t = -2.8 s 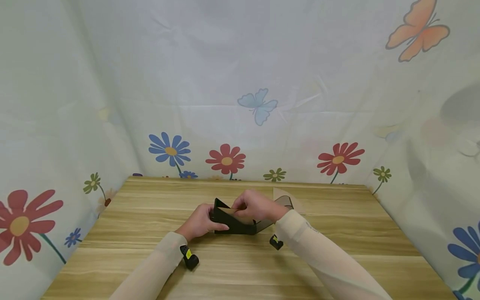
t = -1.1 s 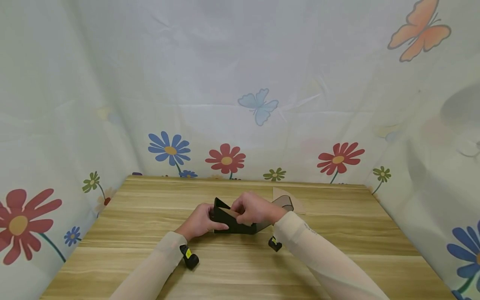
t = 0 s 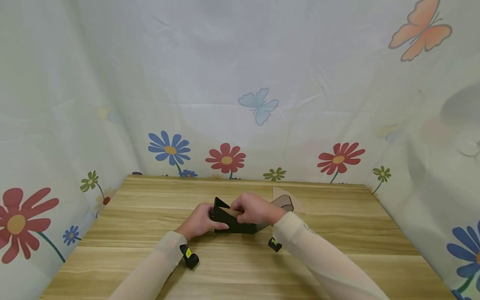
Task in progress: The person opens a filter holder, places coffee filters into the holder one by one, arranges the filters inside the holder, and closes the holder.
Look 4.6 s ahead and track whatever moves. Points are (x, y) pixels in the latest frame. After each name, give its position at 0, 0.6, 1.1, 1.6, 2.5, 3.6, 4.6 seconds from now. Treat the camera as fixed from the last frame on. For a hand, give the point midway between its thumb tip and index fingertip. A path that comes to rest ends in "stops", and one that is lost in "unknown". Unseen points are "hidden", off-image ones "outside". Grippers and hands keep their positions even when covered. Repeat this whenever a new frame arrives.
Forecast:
right hand: (239, 217) (238, 215) (243, 206) (256, 193) (283, 184) (289, 192) (291, 196)

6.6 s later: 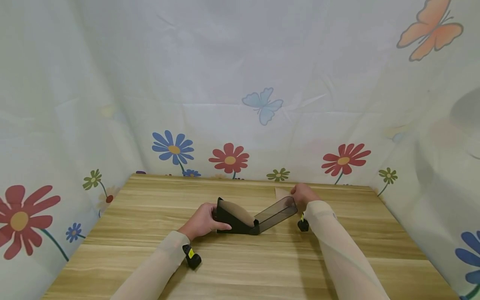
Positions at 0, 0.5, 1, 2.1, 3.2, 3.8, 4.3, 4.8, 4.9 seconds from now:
brown paper coffee filter: (289, 198) (289, 198) (290, 198) (290, 197) (292, 195) (291, 191) (286, 185) (275, 180) (272, 180)
right hand: (293, 199) (293, 199) (292, 193) (295, 196) (297, 193) (294, 190) (293, 184) (285, 179) (283, 179)

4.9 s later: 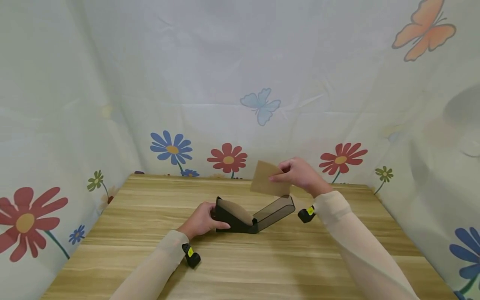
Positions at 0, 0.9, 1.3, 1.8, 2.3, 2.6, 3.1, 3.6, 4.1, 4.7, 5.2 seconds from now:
brown paper coffee filter: (270, 179) (252, 187) (250, 190) (247, 195) (242, 199) (240, 202) (239, 204) (238, 206) stops
right hand: (281, 178) (260, 186) (259, 189) (256, 193) (249, 198) (246, 200) (245, 202) (243, 205) (242, 206) (242, 208) (241, 211)

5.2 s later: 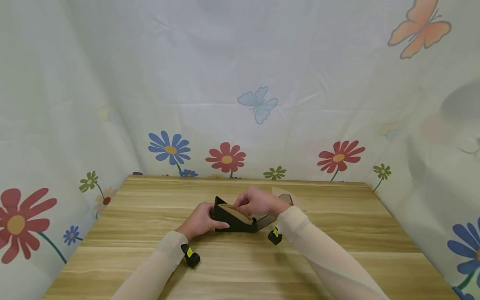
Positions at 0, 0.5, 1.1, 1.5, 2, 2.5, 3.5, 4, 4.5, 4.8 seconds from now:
right hand: (240, 210) (241, 211) (241, 212) (240, 215) (239, 218) (245, 210) (272, 179) (284, 184) (288, 190) (290, 190)

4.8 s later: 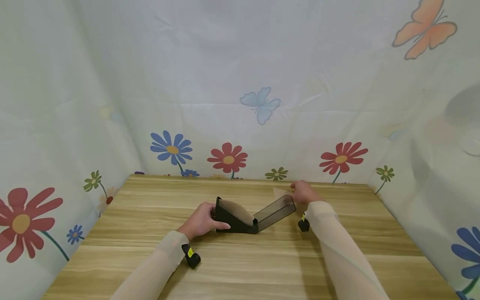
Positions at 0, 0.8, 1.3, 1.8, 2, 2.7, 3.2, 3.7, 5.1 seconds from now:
right hand: (291, 191) (289, 194) (292, 196) (290, 195) (292, 198) (291, 200) (290, 201) (290, 196) (298, 194)

